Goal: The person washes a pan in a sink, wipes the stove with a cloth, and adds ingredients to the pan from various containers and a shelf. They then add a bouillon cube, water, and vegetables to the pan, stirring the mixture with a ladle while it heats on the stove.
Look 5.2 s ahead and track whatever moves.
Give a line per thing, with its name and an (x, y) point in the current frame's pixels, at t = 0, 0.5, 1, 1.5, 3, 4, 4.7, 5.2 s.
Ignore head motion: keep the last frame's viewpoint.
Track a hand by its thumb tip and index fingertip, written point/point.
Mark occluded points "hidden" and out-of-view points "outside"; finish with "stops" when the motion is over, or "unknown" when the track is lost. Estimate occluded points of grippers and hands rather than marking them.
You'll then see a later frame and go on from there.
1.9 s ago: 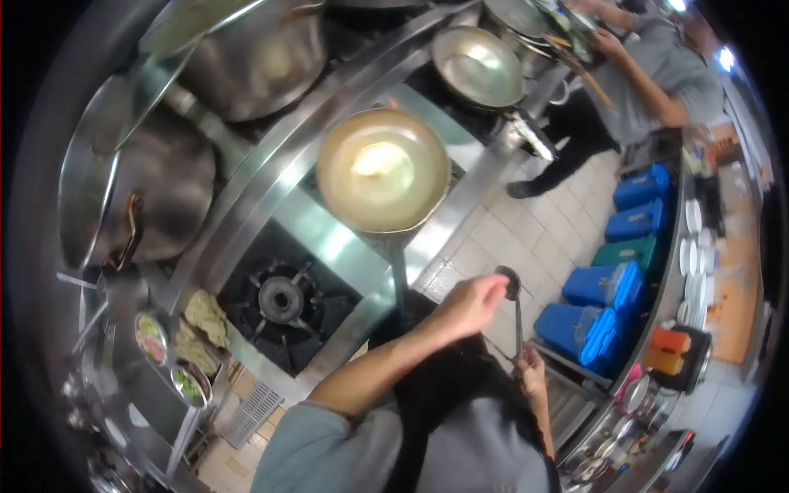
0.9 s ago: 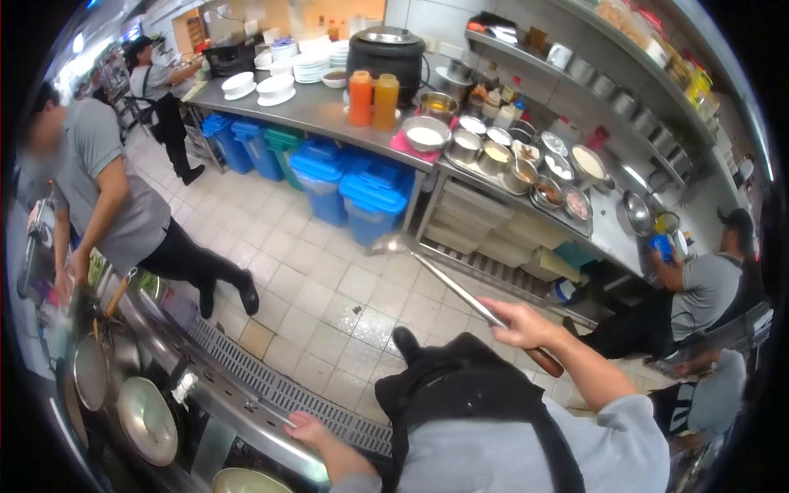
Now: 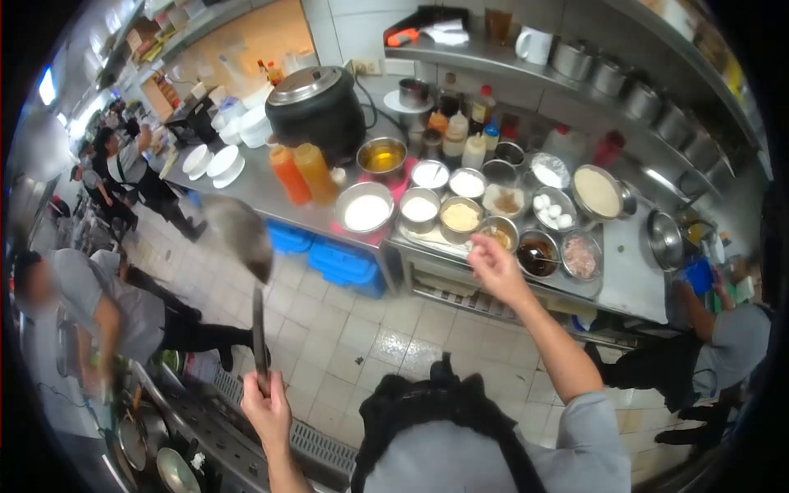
steel ladle with wooden handle: (259, 320) (294, 230) (316, 203) (329, 193) (323, 187) (325, 185) (316, 189) (310, 193)
small metal spoon: hidden (431, 169) (429, 157) (440, 156) (438, 159) (434, 151) (426, 195) (429, 202)
left hand: (272, 373)/(271, 381) (277, 264)/(273, 259) (296, 222)/(292, 212) (309, 213)/(305, 202) (310, 201)/(309, 189) (311, 198)/(310, 188) (301, 203)/(301, 191) (294, 207)/(294, 194)
right hand: (471, 257)/(471, 240) (437, 176)/(448, 166) (434, 157)/(435, 158) (450, 150)/(447, 152) (451, 150)/(448, 152) (454, 143)/(450, 145) (434, 186)/(430, 189) (445, 188)/(440, 192)

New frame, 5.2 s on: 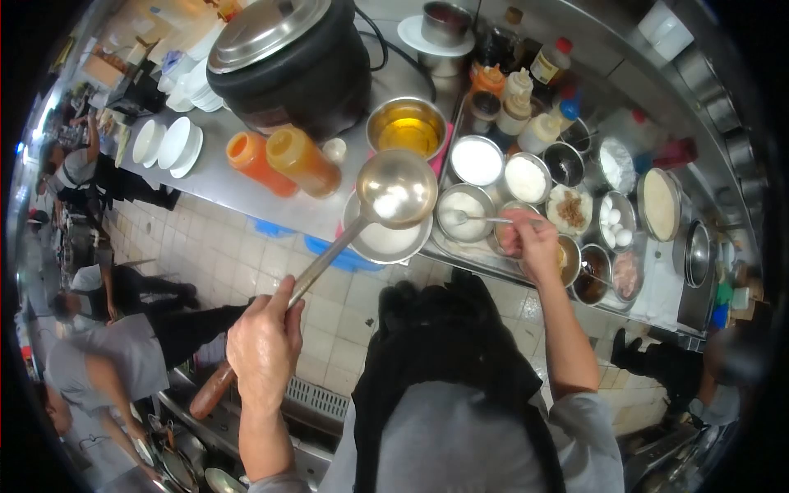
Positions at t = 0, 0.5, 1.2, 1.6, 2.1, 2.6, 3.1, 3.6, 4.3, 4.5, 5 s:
steel ladle with wooden handle: (313, 271) (343, 261) (368, 248) (380, 247) (377, 249) (392, 228) (428, 160) (432, 137) (334, 294) (346, 384) outside
small metal spoon: (485, 219) (503, 230) (526, 243) (554, 239) (548, 237) (541, 235) (541, 235) (541, 235) hidden hidden hidden
gold-wrapped bouillon cube: hidden hidden hidden hidden hidden hidden hidden hidden hidden (646, 82) (386, 335)
left hand: (294, 307)/(287, 280) (324, 292)/(321, 264) (338, 280)/(338, 252) (347, 278)/(347, 251) (347, 276)/(339, 258) (335, 284)/(330, 249) (364, 246)/(344, 205) (372, 217)/(354, 179) (333, 341)/(312, 335) (364, 407)/(347, 408) outside
right hand: (517, 215)/(507, 216) (519, 254)/(512, 242) (544, 249)/(536, 245) (581, 251)/(573, 243) (575, 245)/(568, 244) unknown

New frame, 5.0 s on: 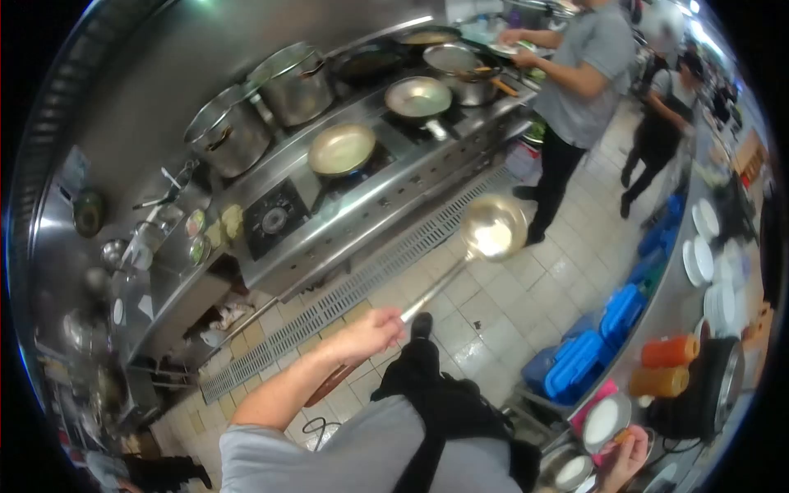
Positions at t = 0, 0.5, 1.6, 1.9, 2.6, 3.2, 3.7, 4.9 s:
steel ladle with wooden handle: (422, 301) (313, 174) (330, 169) (315, 168) (286, 165) (286, 189) (280, 154) hidden
gold-wrapped bouillon cube: (623, 436) (499, 253) (465, 176) (431, 168) (363, 163) (347, 148) (338, 147) (373, 145)
left hand: (401, 325)/(404, 331) (313, 184)/(310, 176) (330, 169)/(333, 174) (319, 173)/(321, 179) (286, 175)/(285, 168) (285, 204)/(283, 197) (289, 167)/(288, 161) (368, 144)/(374, 140)
right hand: (626, 436)/(628, 429) (507, 246)/(507, 249) (469, 168)/(468, 173) (435, 159)/(434, 163) (366, 156)/(368, 159) (350, 143)/(352, 145) (342, 150)/(341, 142) (369, 148)/(368, 146)

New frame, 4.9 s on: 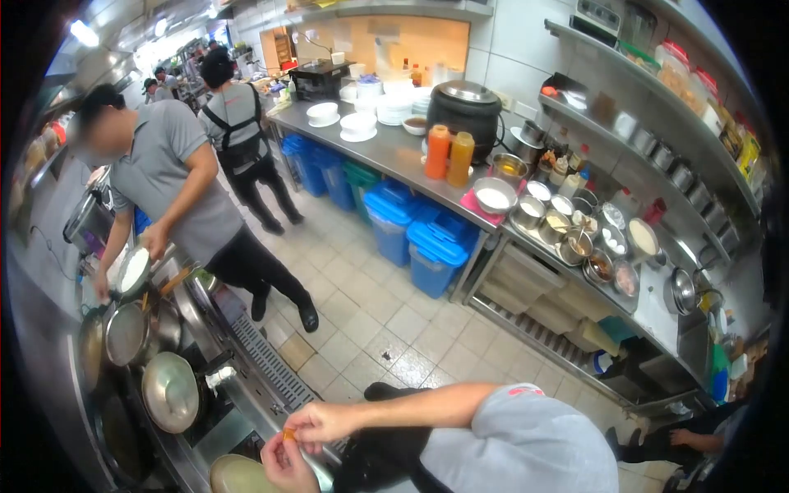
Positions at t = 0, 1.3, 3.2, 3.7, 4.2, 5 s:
gold-wrapped bouillon cube: (290, 434) hidden hidden hidden (419, 256) (378, 462)

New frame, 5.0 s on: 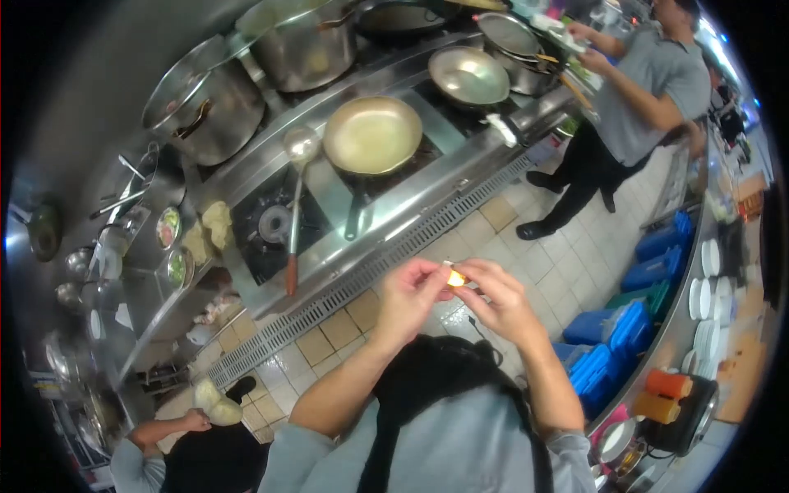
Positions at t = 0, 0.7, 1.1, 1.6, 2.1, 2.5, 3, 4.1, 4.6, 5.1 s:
gold-wrapped bouillon cube: (455, 277) (367, 228) (387, 173) (378, 153) (363, 155) (361, 146) (360, 143) (384, 145) (407, 161) (426, 170)
left hand: (445, 270)/(447, 271) (363, 220)/(367, 222) (373, 171)/(377, 174) (371, 153)/(371, 154) (352, 155)/(352, 155) (358, 150)/(353, 147) (344, 145)/(345, 146) (383, 150)/(380, 149) (402, 161)/(401, 165) (371, 133)/(372, 135)
right hand: (463, 292)/(463, 270) (373, 237)/(372, 224) (400, 185)/(399, 173) (386, 158)/(383, 148) (373, 155)/(367, 151) (370, 151)/(368, 146) (380, 142)/(377, 141) (392, 146)/(385, 147) (411, 165)/(406, 165) (432, 163)/(429, 167)

